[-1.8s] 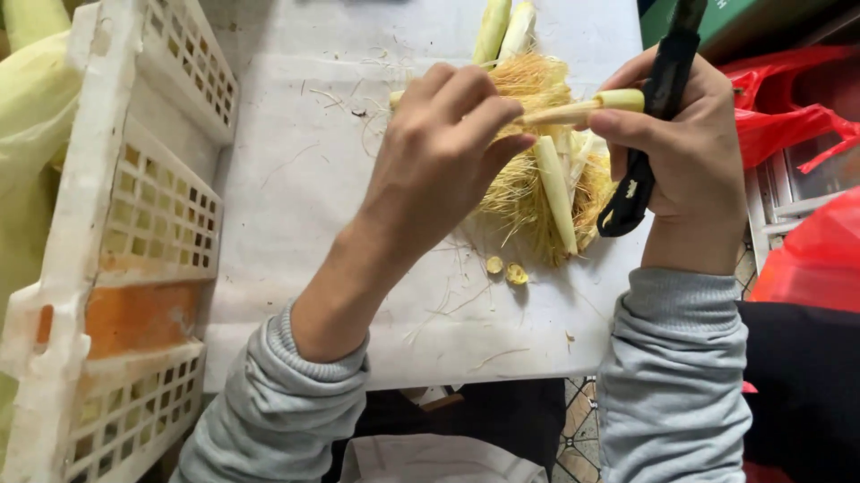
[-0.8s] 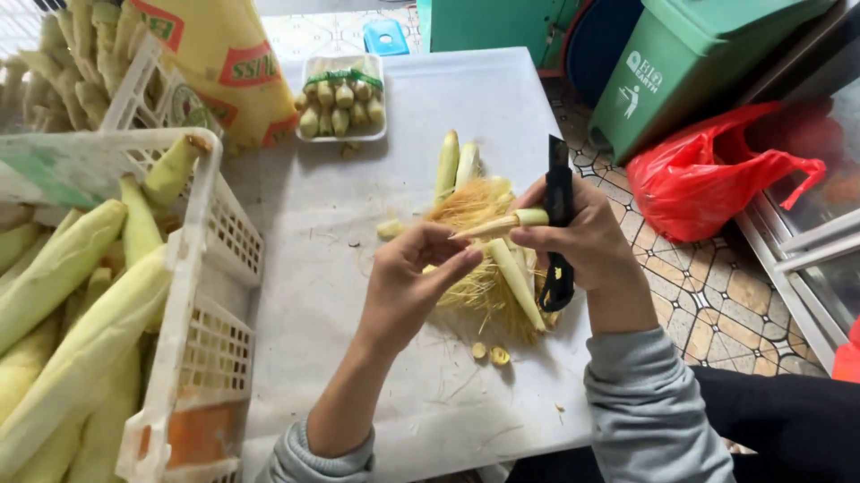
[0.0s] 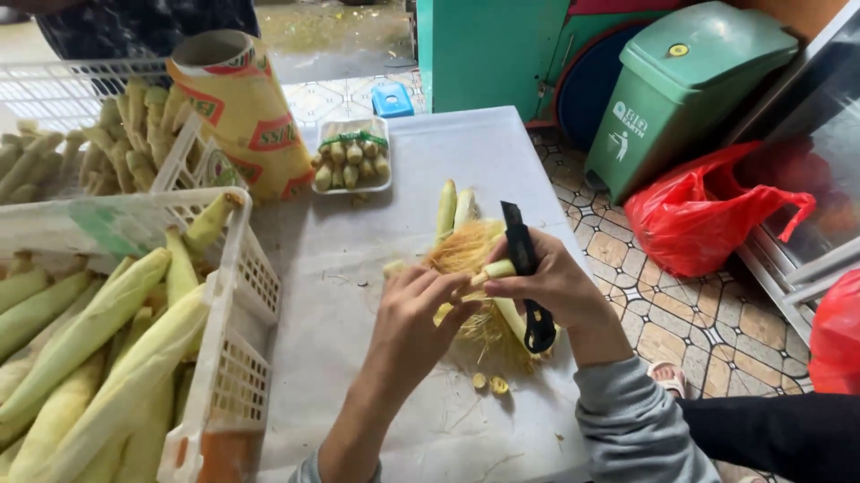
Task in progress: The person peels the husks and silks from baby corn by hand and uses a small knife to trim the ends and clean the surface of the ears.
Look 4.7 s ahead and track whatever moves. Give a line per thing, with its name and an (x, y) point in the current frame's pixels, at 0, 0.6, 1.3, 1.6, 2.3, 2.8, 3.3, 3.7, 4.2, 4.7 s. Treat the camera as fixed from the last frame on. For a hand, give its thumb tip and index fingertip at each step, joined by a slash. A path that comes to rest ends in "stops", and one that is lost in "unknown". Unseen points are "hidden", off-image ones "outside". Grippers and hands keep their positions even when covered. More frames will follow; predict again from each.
peeled baby corn with green stub: (481, 278) (467, 260) (463, 253) (468, 257) (458, 262) (463, 263) (463, 262) (464, 271) (443, 252) (442, 252)
black utility knife: (525, 275) (512, 267) (503, 268) (510, 265) (502, 267) (509, 262) (505, 265) (510, 262) (513, 256) (493, 265)
left hand: (479, 304)/(471, 284) (464, 279)/(468, 276) (465, 274)/(463, 280) (476, 275)/(453, 248) (449, 272)/(455, 267) (426, 255)/(432, 254) (457, 267)/(460, 266) (443, 261)/(443, 266) (437, 258)/(445, 257) (444, 260)/(444, 249)
right hand: (483, 294)/(487, 261) (470, 275)/(484, 237) (471, 255)/(476, 246) (476, 251)/(477, 228) (466, 267)/(480, 247) (477, 252)/(486, 239) (470, 262)/(485, 248) (489, 246)/(485, 237) (510, 260)/(501, 258) (478, 269)/(483, 265)

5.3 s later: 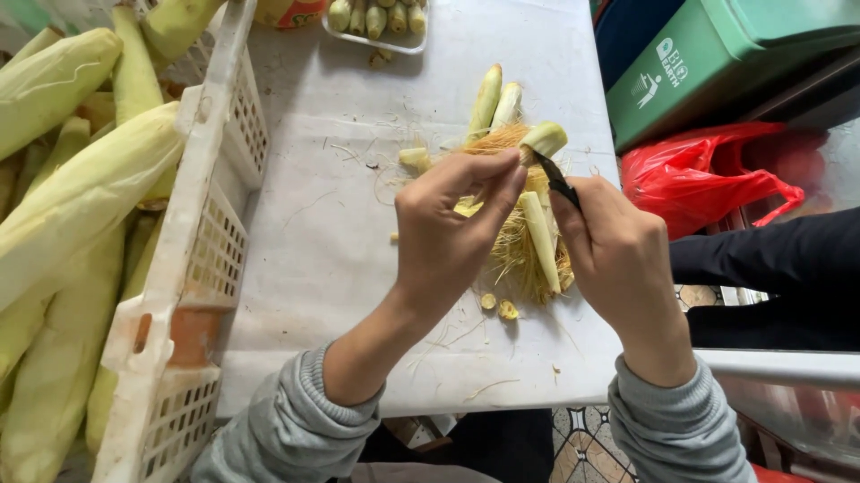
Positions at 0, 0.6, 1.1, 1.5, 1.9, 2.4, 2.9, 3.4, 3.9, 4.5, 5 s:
peeled baby corn with green stub: (524, 156) (527, 156) (531, 157) (542, 164) (560, 177) (559, 182) (548, 177) (562, 184) stops
black utility knife: (570, 196) (574, 199) (578, 204) (600, 232) (597, 228) (608, 243) (593, 238) (602, 239) (586, 252) (604, 243) (603, 243)
left hand: (526, 170)/(521, 151) (525, 174)/(524, 160) (527, 175)/(526, 164) (538, 182)/(541, 167) (546, 199)/(567, 188) (547, 192)/(556, 176) (542, 191)/(541, 169) (560, 200)/(561, 185) (555, 195)/(558, 189) (563, 202)/(570, 196) (560, 199)/(560, 190)
right hand: (555, 196)/(551, 198) (567, 201)/(557, 209) (571, 205)/(558, 213) (556, 197)/(558, 193) (558, 196)/(566, 202) (549, 216)/(562, 227) (550, 196)/(563, 189) (568, 200)/(577, 196) (533, 227)/(543, 222) (569, 201)/(576, 199) (573, 200)/(576, 198)

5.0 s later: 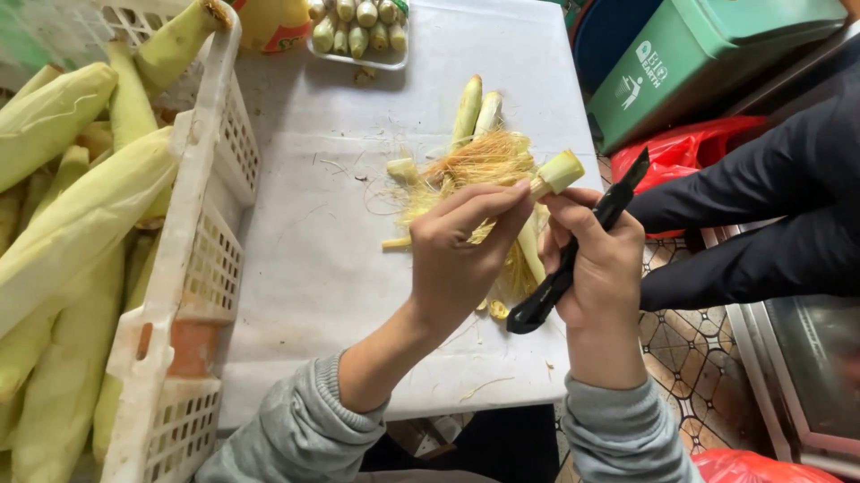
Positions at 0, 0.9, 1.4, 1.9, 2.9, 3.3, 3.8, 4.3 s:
peeled baby corn with green stub: (537, 188) (546, 195) (532, 207) (534, 201) (525, 226) (542, 219) stops
black utility knife: (582, 241) (613, 225) (598, 236) (568, 250) (568, 261) (571, 257) (575, 260) (587, 255)
left hand: (533, 200)/(532, 192) (528, 199)/(534, 197) (536, 205)/(531, 190) (512, 187)/(514, 190) (527, 205)/(532, 203) (536, 212)/(546, 194) (530, 227)/(538, 184) (513, 208)/(531, 170)
right hand: (550, 201)/(553, 199) (584, 179)/(577, 167) (548, 218)/(553, 175) (523, 224)/(539, 188) (527, 239)/(543, 174) (542, 229)/(562, 164) (542, 239)/(545, 212) (542, 232)/(554, 210)

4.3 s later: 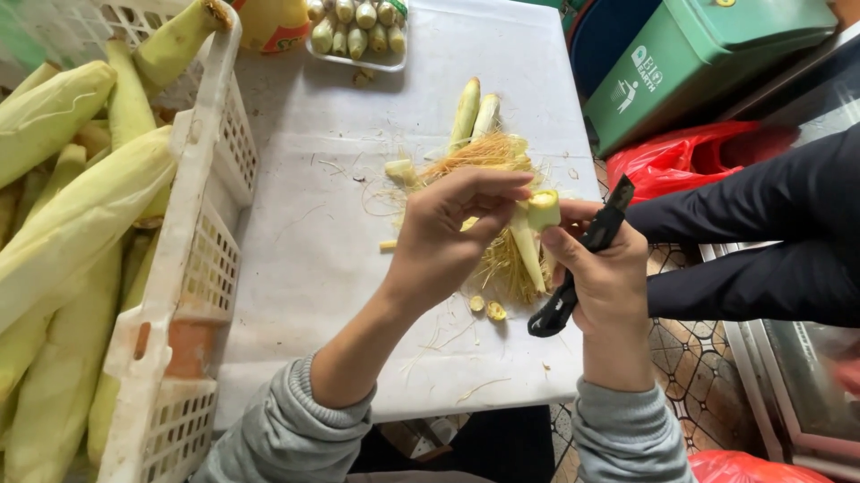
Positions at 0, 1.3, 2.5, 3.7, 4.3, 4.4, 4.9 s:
peeled baby corn with green stub: (543, 215) (541, 230) (538, 241) (594, 249) (597, 219) (584, 221) (542, 214)
black utility knife: (586, 255) (599, 259) (596, 267) (639, 280) (629, 271) (622, 269) (600, 246)
left hand: (514, 208)/(532, 170) (541, 243)/(556, 186) (542, 234)/(560, 205) (555, 248)/(569, 231) (551, 228)/(564, 226) (544, 220)/(562, 215) (534, 228)/(537, 165)
right hand: (541, 232)/(553, 210) (528, 246)/(553, 212) (531, 260)/(548, 212) (587, 264)/(602, 245) (585, 232)/(604, 216) (571, 235)/(593, 215) (535, 228)/(555, 211)

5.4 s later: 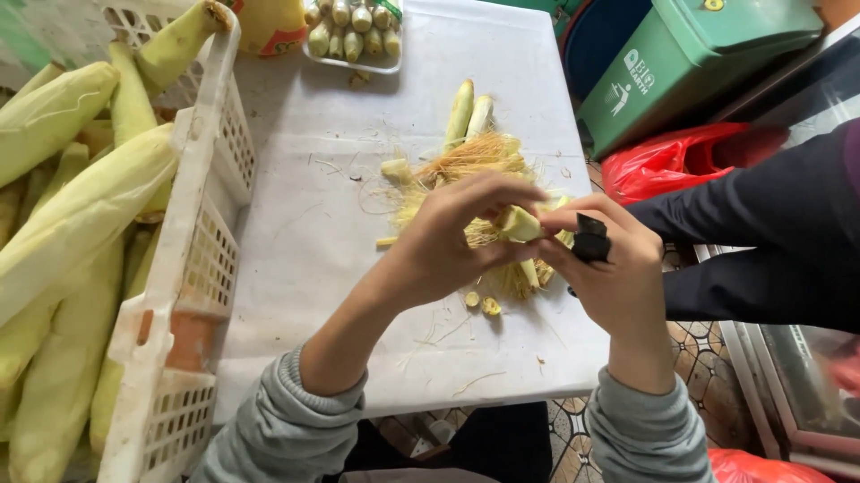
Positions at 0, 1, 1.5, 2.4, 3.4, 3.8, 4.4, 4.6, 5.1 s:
peeled baby corn with green stub: (529, 227) (528, 213) (525, 221) (523, 225) (519, 233) (507, 200) (505, 194) (508, 198) (501, 193)
black utility knife: (589, 247) (624, 254) (628, 259) (617, 254) (602, 248) (582, 226) (583, 232) (572, 227) (584, 222)
left hand: (537, 250)/(548, 193) (516, 230)/(519, 183) (520, 232)/(527, 216) (520, 232)/(521, 219) (521, 239)/(527, 239) (500, 205)/(501, 188) (492, 189)/(498, 183) (497, 194)/(500, 183) (489, 176)/(496, 181)
right hand: (527, 232)/(538, 221) (569, 229)/(581, 225) (566, 231)/(582, 216) (559, 225)/(566, 218) (558, 224)/(565, 236) (532, 205)/(545, 191) (535, 211)/(545, 204) (510, 207)/(536, 199) (538, 189)/(551, 196)

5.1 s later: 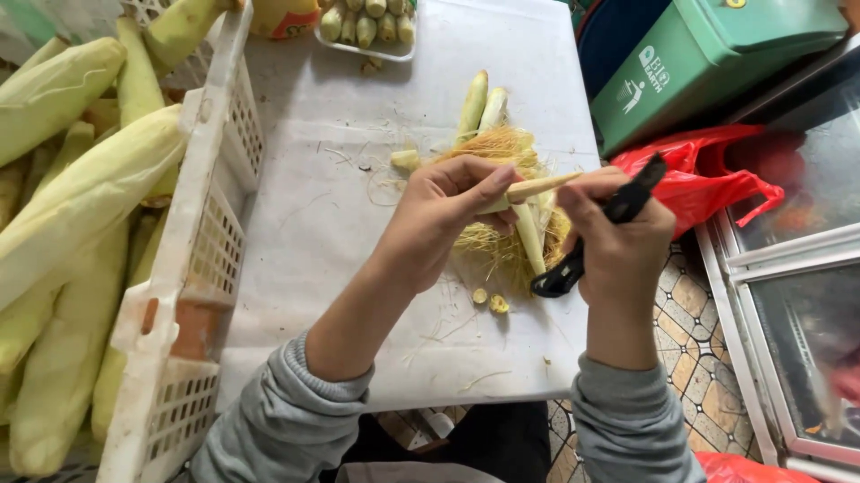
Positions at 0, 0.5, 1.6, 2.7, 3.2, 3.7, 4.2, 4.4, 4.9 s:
peeled baby corn with green stub: (521, 190) (511, 188) (450, 144) hidden outside outside outside outside outside
black utility knife: (605, 223) (598, 200) (603, 225) (615, 231) (601, 235) stops
left hand: (510, 173)/(516, 177) (515, 198)/(492, 136) (443, 157)/(458, 138) outside outside outside outside outside outside
right hand: (558, 188)/(571, 196) (541, 192)/(546, 161) (599, 169)/(582, 176) (620, 172)/(598, 191) (606, 178)/(586, 194) (601, 175)/(587, 192) (599, 177)/(583, 196) stops

